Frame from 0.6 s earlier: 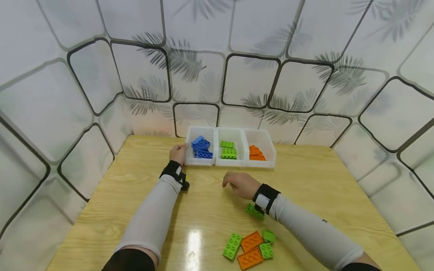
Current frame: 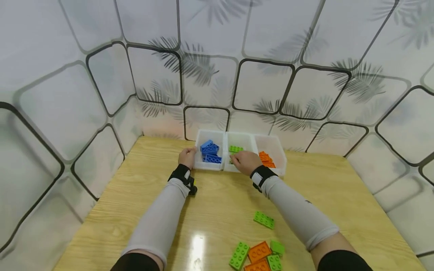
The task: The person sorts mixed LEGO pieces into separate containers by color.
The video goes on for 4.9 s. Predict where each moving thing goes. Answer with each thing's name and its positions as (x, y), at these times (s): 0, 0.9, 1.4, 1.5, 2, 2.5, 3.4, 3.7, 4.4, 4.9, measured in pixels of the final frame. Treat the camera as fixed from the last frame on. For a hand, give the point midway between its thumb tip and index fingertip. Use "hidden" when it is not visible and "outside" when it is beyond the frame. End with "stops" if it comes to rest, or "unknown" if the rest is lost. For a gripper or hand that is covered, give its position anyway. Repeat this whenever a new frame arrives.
long green brick: (264, 220) (264, 220) (264, 220) (264, 220) (264, 220) (261, 214) (263, 209) (264, 208) hidden hidden
right hand: (235, 162) (229, 151) (233, 157) (236, 164) (248, 203) (253, 212) (256, 207) (258, 208) (251, 205) (242, 181)

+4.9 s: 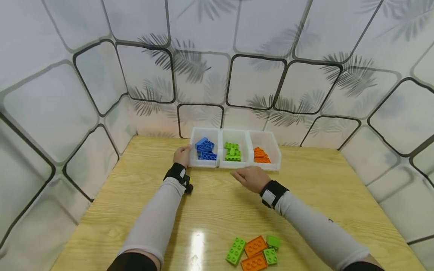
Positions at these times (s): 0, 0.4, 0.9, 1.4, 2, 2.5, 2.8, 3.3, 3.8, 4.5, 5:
small green brick: (273, 242) (273, 242) (273, 242) (273, 242) (273, 242) (273, 242) (273, 242) (276, 237) (273, 212) (262, 185) (249, 164)
right hand: (237, 178) (227, 147) (226, 147) (225, 146) (231, 153) (252, 199) (262, 226) (268, 234) (264, 208) (252, 181) (239, 165)

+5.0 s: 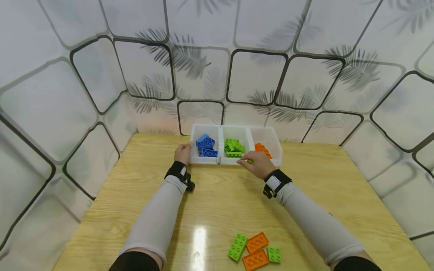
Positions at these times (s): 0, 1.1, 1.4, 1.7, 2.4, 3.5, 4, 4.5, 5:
long green brick: (237, 247) (237, 247) (237, 247) (237, 247) (237, 247) (237, 247) (236, 236) (241, 199) (251, 180)
right hand: (239, 163) (234, 147) (231, 146) (231, 146) (233, 147) (229, 238) (230, 237) (232, 196) (246, 173)

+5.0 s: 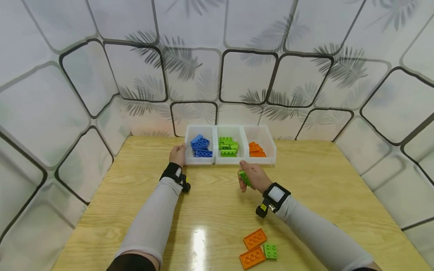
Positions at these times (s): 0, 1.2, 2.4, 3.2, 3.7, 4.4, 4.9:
flat orange brick: (255, 239) (255, 239) (255, 239) (255, 239) (253, 237) (257, 193) (264, 167)
right hand: (240, 172) (221, 147) (225, 146) (244, 210) (247, 237) (253, 192) (257, 170)

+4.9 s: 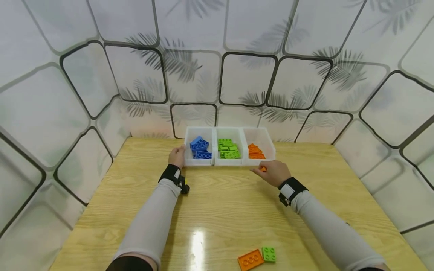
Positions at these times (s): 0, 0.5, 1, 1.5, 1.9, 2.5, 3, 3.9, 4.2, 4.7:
flat orange brick: (251, 260) (251, 260) (251, 260) (251, 260) (251, 260) (251, 260) (244, 246) (257, 181) (258, 170) hidden
right hand: (256, 171) (252, 154) (247, 148) (249, 150) (251, 162) (238, 245) (243, 254) (250, 184) (249, 173) (255, 150)

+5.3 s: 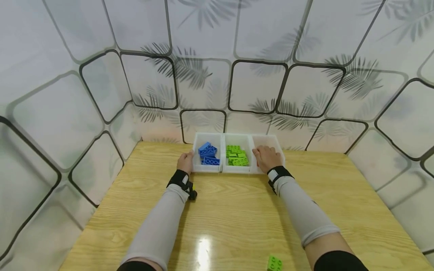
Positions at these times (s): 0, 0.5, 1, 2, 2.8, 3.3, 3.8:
small green brick: (275, 264) (275, 264) (275, 264) (274, 255) (268, 197) hidden hidden
right hand: (254, 152) (254, 149) (262, 158) (261, 257) (256, 195) (240, 176) (234, 157)

